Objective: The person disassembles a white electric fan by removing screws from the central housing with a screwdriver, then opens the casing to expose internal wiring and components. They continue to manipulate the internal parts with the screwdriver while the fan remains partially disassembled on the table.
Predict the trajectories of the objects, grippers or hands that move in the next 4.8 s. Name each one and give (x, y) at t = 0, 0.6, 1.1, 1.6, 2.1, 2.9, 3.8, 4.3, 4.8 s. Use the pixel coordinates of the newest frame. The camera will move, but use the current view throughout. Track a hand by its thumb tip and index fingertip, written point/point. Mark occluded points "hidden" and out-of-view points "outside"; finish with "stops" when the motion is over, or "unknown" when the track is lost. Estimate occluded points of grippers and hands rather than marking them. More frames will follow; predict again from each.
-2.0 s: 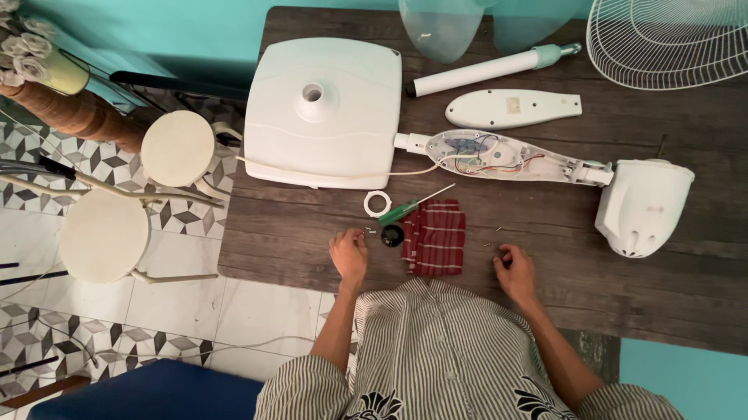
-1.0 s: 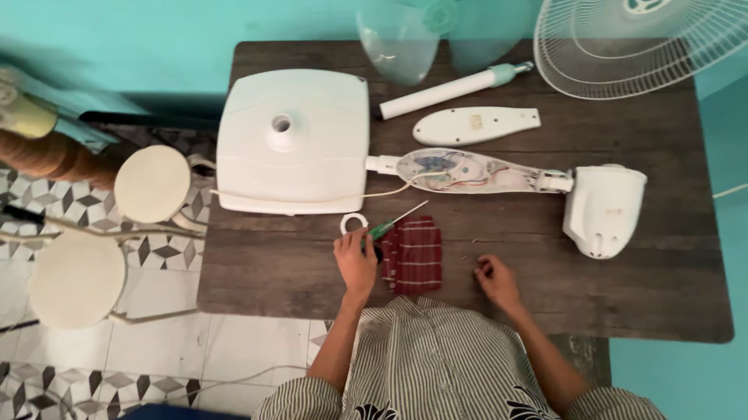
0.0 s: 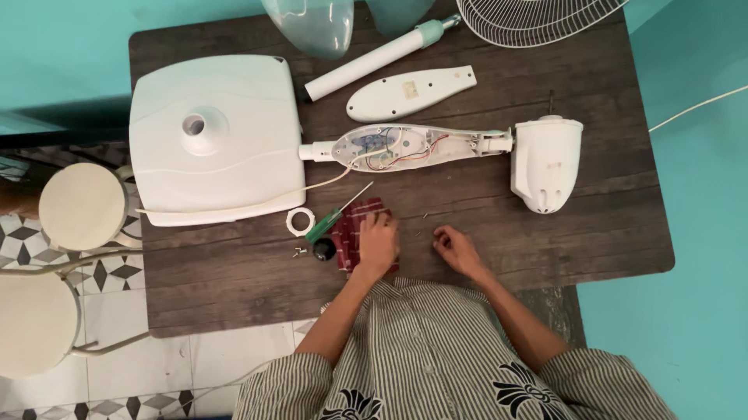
left hand: (392, 238)/(395, 224) (413, 242)/(415, 234) (414, 234)/(413, 228) (391, 227)/(389, 223) (326, 239)/(324, 238) (304, 246)/(305, 241) (367, 223)/(365, 219) (417, 223)/(414, 219) (424, 222)/(425, 210)
right hand: (436, 244)/(437, 234) (437, 245)/(438, 234) (436, 242)/(437, 232) (437, 240)/(438, 231) (438, 240)/(438, 231) (437, 240)/(439, 233) (440, 239)/(441, 229) (444, 239)/(443, 211) (442, 239)/(444, 212)

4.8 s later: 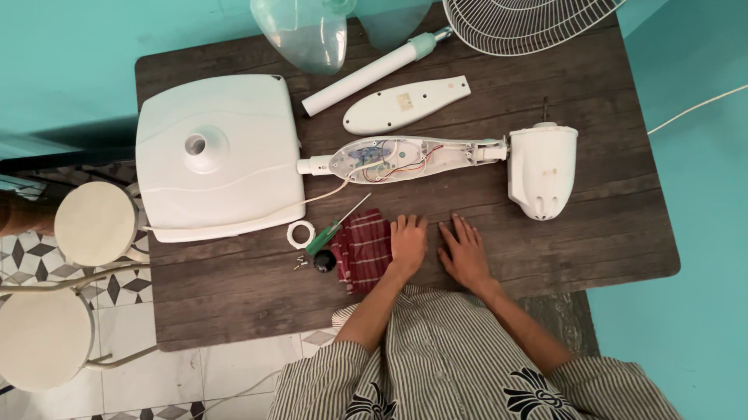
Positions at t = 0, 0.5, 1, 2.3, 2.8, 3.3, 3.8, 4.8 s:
green-handled screwdriver: (335, 228) (335, 228) (335, 228) (335, 228) (335, 228) (338, 225) (341, 227) (365, 187)
small metal screw: (425, 224) (422, 225) hidden (295, 262) hidden hidden hidden hidden
left hand: (423, 234)/(423, 222) (415, 248)/(420, 225) (370, 239)/(370, 231) (294, 267)/(293, 261) (312, 245)/(307, 237) (341, 239)/(334, 225) (340, 238)/(335, 228) (364, 199)/(356, 187)
right hand: (441, 250)/(442, 224) (442, 251)/(442, 223) (437, 250)/(439, 221) (417, 255)/(417, 227) (416, 255)/(417, 228) (414, 259)/(413, 230) (415, 260)/(413, 230) (429, 223)/(428, 204)

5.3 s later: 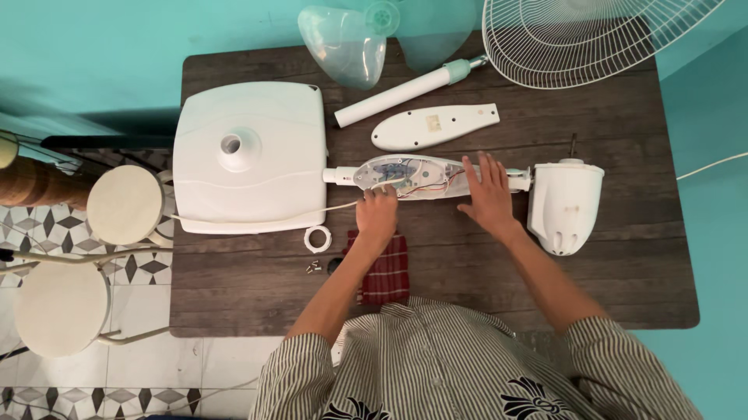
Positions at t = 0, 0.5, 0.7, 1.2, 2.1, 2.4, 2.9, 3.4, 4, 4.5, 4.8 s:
green-handled screwdriver: (395, 194) (399, 191) stops
left hand: (386, 209)/(385, 187) (390, 199)/(387, 190) (395, 200)/(390, 193) (402, 204)/(401, 205) (406, 207)/(403, 205) (411, 208)/(406, 205) (409, 217)/(387, 180) (394, 208)/(393, 197) (411, 211)/(406, 204) (408, 214)/(397, 183) (398, 209)/(399, 193)

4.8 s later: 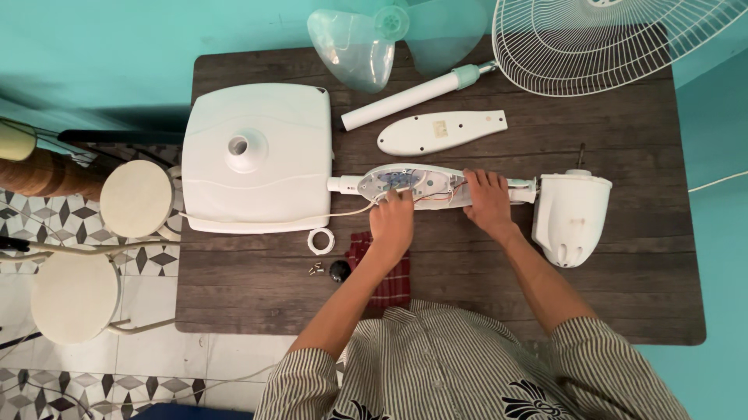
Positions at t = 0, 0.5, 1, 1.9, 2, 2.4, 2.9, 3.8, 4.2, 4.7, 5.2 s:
left hand: (400, 214)/(402, 198) (404, 216)/(399, 205) (406, 221)/(405, 197) (407, 223)/(395, 206) (408, 224)/(396, 205) (404, 223)/(402, 205) (402, 221)/(397, 201) (402, 221)/(404, 205) (418, 214)/(404, 216) (405, 224)/(404, 204) (414, 216)/(401, 217)

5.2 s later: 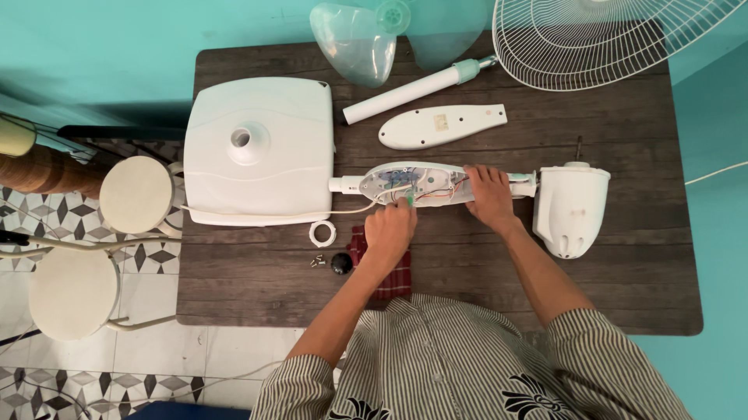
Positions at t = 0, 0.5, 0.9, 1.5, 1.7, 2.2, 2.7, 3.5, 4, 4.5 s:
left hand: (413, 210)/(400, 211) (406, 224)/(404, 198) (415, 209)/(402, 204) (402, 223)/(403, 200) (404, 215)/(402, 203) (412, 212)/(394, 205) (406, 215)/(401, 204) (402, 221)/(401, 206) (412, 212)/(395, 219) (399, 225)/(393, 202)

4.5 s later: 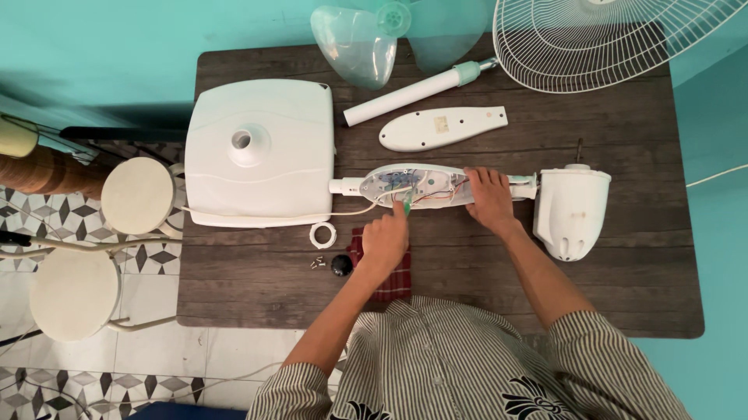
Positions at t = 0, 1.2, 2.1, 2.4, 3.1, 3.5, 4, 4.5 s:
left hand: (400, 226)/(394, 204) (411, 215)/(395, 219) (411, 217)/(395, 219) (406, 230)/(400, 202) (413, 218)/(399, 204) (410, 221)/(399, 208) (413, 212)/(393, 206) (409, 219)/(397, 209)

